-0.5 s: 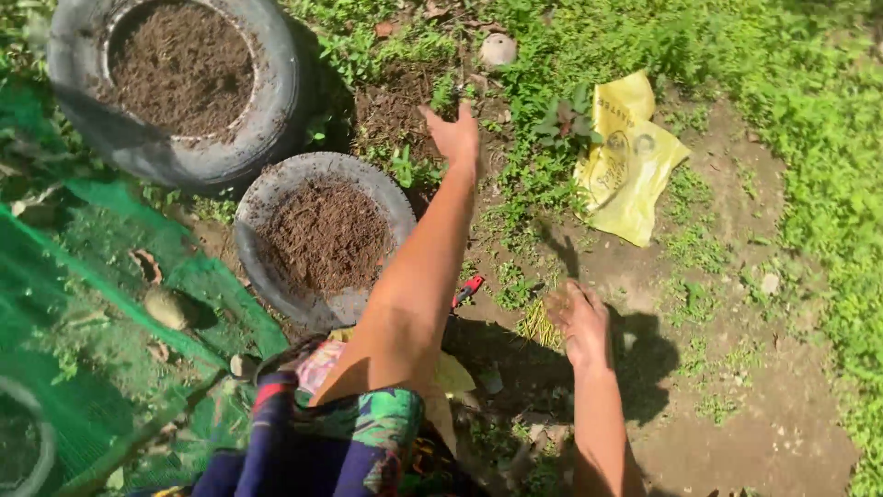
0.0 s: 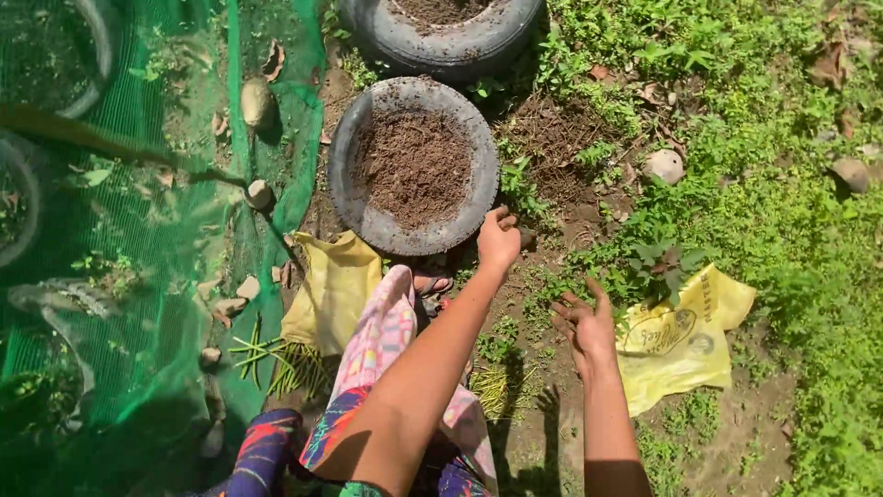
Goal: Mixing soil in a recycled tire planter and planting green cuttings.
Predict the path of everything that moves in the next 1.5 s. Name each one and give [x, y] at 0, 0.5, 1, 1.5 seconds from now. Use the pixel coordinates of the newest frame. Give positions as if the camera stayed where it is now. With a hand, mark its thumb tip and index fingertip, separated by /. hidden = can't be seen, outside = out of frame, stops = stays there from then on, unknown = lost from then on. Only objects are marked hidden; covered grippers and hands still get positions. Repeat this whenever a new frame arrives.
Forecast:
yellow woven sack: [331, 289] [331, 289] [306, 54] [305, 203]
left hand: [513, 220]/[507, 206] [342, 217]/[344, 216] [335, 199]/[342, 197] [288, 239]/[279, 249]
right hand: [574, 309]/[582, 284] [423, 187]/[420, 167] [345, 88]/[349, 91] [300, 229]/[305, 239]

